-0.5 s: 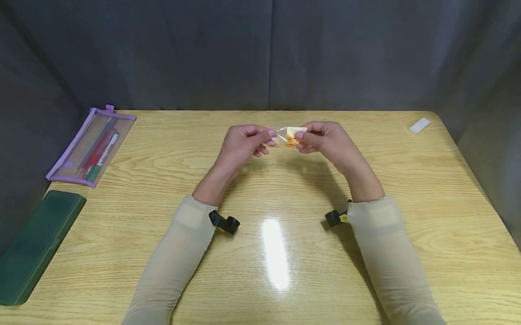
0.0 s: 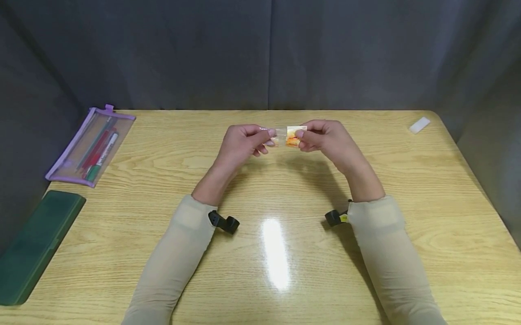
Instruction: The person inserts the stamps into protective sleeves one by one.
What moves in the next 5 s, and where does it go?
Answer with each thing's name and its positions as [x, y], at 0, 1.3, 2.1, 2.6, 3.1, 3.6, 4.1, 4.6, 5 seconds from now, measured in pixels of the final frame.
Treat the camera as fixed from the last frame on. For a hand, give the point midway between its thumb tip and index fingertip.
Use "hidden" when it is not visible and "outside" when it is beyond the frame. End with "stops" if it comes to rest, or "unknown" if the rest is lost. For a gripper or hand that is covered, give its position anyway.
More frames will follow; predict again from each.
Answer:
clear plastic stamp sleeve: [276, 135] [273, 130] [274, 130] [273, 128] [272, 128] [271, 127] [271, 126] [268, 125] [271, 128]
left hand: [275, 136] [272, 129] [273, 129] [271, 128] [270, 127] [270, 127] [270, 129] [266, 125] [271, 129]

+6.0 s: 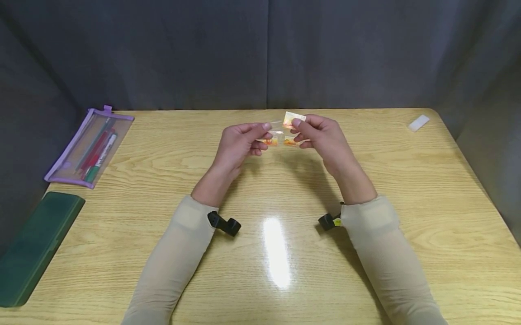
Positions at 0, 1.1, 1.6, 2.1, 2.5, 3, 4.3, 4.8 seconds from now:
orange and white stamp: [294, 121] [291, 128] [291, 128] [290, 131] stops
right hand: [292, 129] [289, 135] [290, 136] [289, 137] [288, 139] stops

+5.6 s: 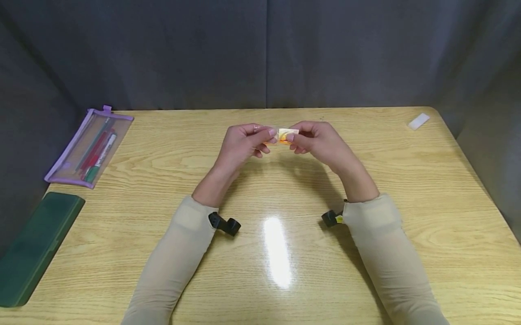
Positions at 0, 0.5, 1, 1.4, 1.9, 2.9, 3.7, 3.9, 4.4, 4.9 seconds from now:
orange and white stamp: [288, 135] [289, 134] [289, 134] [288, 137] [288, 136] [297, 125] [296, 117] [296, 116] [290, 123] [289, 128]
left hand: [276, 133] [276, 134] [275, 133] [275, 134] [275, 134] [270, 130] stops
right hand: [287, 140] [287, 137] [288, 138] [287, 141] [285, 140] [296, 128] [298, 125] [297, 125] [293, 131] [291, 135]

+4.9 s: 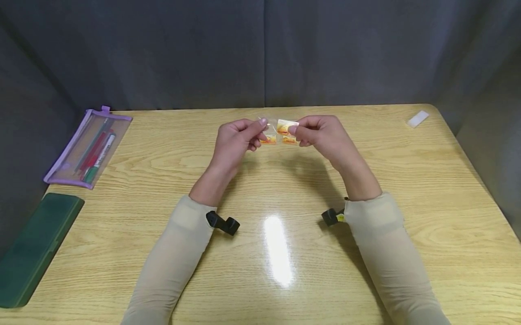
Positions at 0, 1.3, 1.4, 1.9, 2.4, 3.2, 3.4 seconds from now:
clear plastic stamp sleeve: [270, 125] [277, 125] [277, 125] [278, 128] [278, 129] [280, 132] [282, 133]
left hand: [267, 127] [272, 126] [272, 127] [274, 129] [275, 131] stops

